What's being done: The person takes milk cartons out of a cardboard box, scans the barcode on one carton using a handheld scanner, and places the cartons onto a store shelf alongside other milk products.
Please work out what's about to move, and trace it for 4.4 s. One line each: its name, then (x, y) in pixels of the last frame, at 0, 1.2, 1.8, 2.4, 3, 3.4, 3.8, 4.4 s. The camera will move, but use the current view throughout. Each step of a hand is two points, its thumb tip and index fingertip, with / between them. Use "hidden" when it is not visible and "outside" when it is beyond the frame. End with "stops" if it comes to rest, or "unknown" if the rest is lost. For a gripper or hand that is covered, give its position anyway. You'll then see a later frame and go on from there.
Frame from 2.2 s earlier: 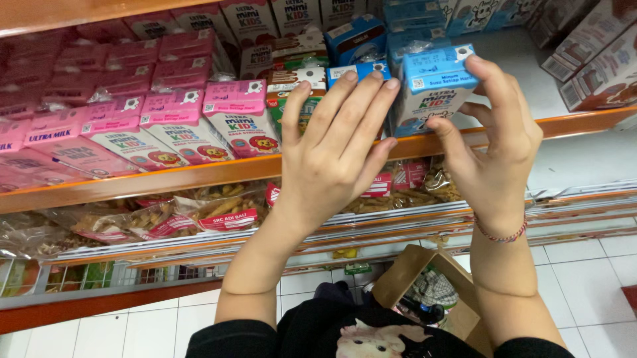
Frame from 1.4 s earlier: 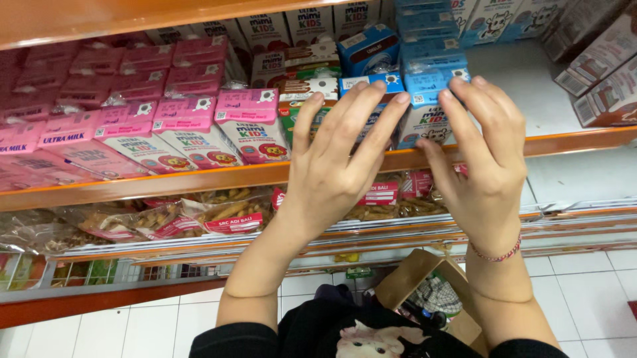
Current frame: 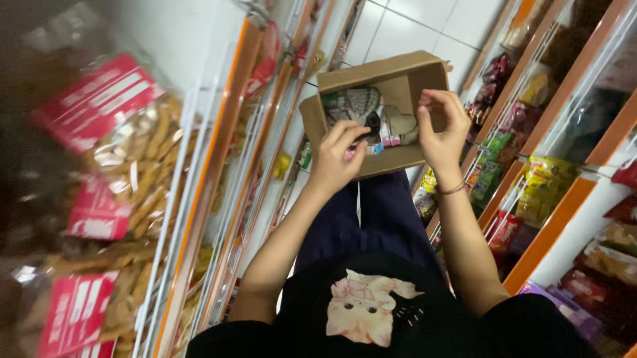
pink Ultra Milk carton: hidden hidden (442, 123) (462, 134) (503, 125) (528, 143) (569, 174) (570, 172)
olive green cloth: (400, 124) (384, 119) (409, 113) (419, 104) (496, 121) (525, 145) (435, 210) (437, 209)
left hand: (364, 144)/(365, 131) (386, 105)/(382, 99) (400, 118)/(409, 100) (414, 111)/(418, 95) (497, 162)/(529, 131) (526, 195)/(575, 164) (453, 234)/(469, 206) (457, 232)/(465, 209)
right hand: (423, 106)/(425, 95) (408, 109)/(412, 102) (439, 131)/(444, 112) (459, 141)/(460, 124) (508, 142)/(489, 109) (521, 170)/(497, 123) (618, 199)/(557, 128) (625, 199)/(599, 121)

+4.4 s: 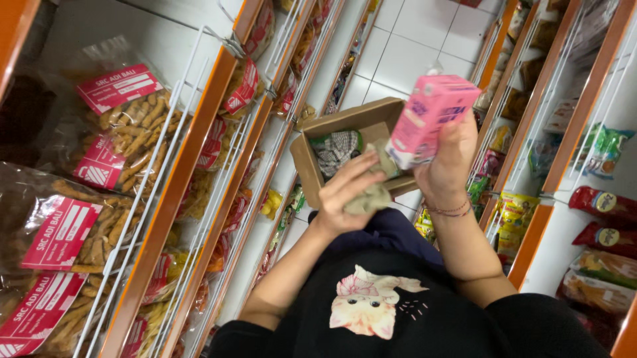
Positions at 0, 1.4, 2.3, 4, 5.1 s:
pink Ultra Milk carton: (430, 121) (387, 105) (438, 124) hidden (387, 128)
olive green cloth: (370, 184) (359, 70) (377, 148) hidden hidden
checkered cloth: (336, 151) (336, 151) (336, 151) (377, 129) (351, 182)
left hand: (381, 195)/(380, 170) (385, 152)/(357, 91) (386, 169)/(373, 149) (386, 145)/(372, 117) (346, 189)/(351, 170)
right hand: (457, 128)/(444, 89) (404, 129)/(372, 100) (444, 119)/(436, 107) (389, 142)/(372, 124) (415, 115)/(373, 99)

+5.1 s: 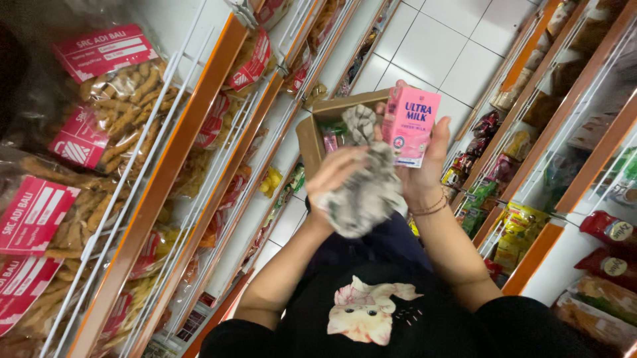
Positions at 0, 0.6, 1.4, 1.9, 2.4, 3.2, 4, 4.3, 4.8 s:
pink Ultra Milk carton: (412, 125) (406, 124) (414, 133) (424, 143) (417, 152) (444, 120) (433, 114) (431, 138) (416, 135)
checkered cloth: (362, 179) (382, 143) (347, 146) (355, 132) (340, 142) stops
black handheld barcode scanner: (367, 130) (367, 130) (367, 130) (367, 130) (366, 141) (386, 135) (375, 149) (364, 145) (350, 153)
left hand: (356, 186)/(363, 166) (395, 163)/(387, 131) (357, 150)/(348, 131) (361, 139)/(350, 137) (353, 155)/(354, 151) (391, 177)/(385, 159) (376, 181)/(366, 151) (352, 166)/(360, 137) (373, 148)/(372, 138)
right hand: (447, 115)/(401, 88) (405, 141)/(380, 119) (383, 140)/(429, 125) (409, 149)/(436, 134) (405, 156)/(426, 144) (448, 116)/(442, 107) (439, 110)/(439, 95) (435, 134)/(440, 118) (428, 138)/(421, 117)

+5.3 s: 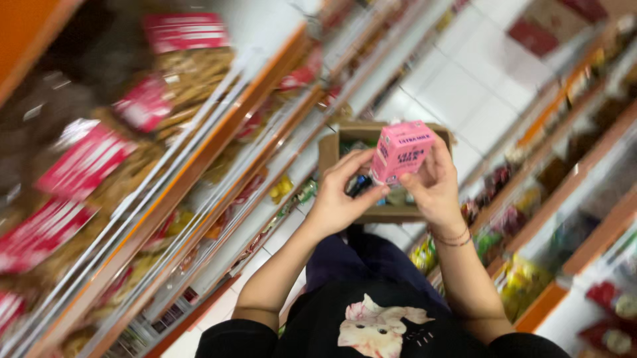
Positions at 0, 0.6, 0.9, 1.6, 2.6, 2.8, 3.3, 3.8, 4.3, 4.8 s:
pink Ultra Milk carton: (401, 153) (154, 242) outside outside outside outside outside outside outside outside
left hand: (387, 189)/(379, 150) (169, 309)/(101, 277) outside outside outside outside outside outside outside outside
right hand: (400, 175)/(418, 128) (193, 259)/(164, 172) (22, 355)/outside outside outside outside outside outside outside outside

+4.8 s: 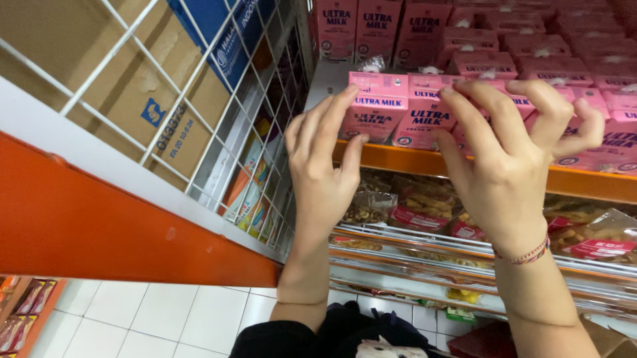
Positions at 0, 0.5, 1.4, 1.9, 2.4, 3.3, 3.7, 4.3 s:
left hand: (361, 136)/(350, 93) (366, 130)/(343, 86) outside outside outside outside outside outside
right hand: (454, 143)/(454, 114) (447, 146)/(455, 113) outside outside outside outside outside outside

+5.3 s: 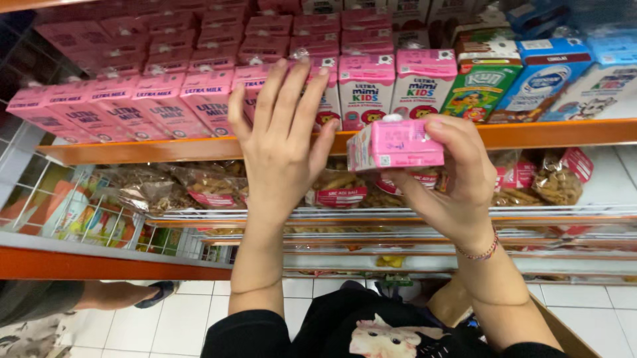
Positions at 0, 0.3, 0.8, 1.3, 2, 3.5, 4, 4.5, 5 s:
pink and white Ultra Mimi Kids carton: (395, 145) (380, 119) (380, 100) (371, 92) (375, 89) hidden hidden hidden hidden
left hand: (331, 122)/(320, 75) (340, 147)/(318, 77) (363, 137)/(365, 86) (380, 130)/(351, 65) (373, 123)/(358, 68) (538, 287)/(563, 249) (523, 343)/(537, 336) (477, 346)/(479, 345) (481, 346)/(482, 347)
right hand: (390, 172)/(432, 126) (375, 144)/(409, 97) (377, 135)/(405, 73) (449, 119)/(444, 100) (444, 112)/(436, 82) (594, 274)/(617, 271) outside outside outside

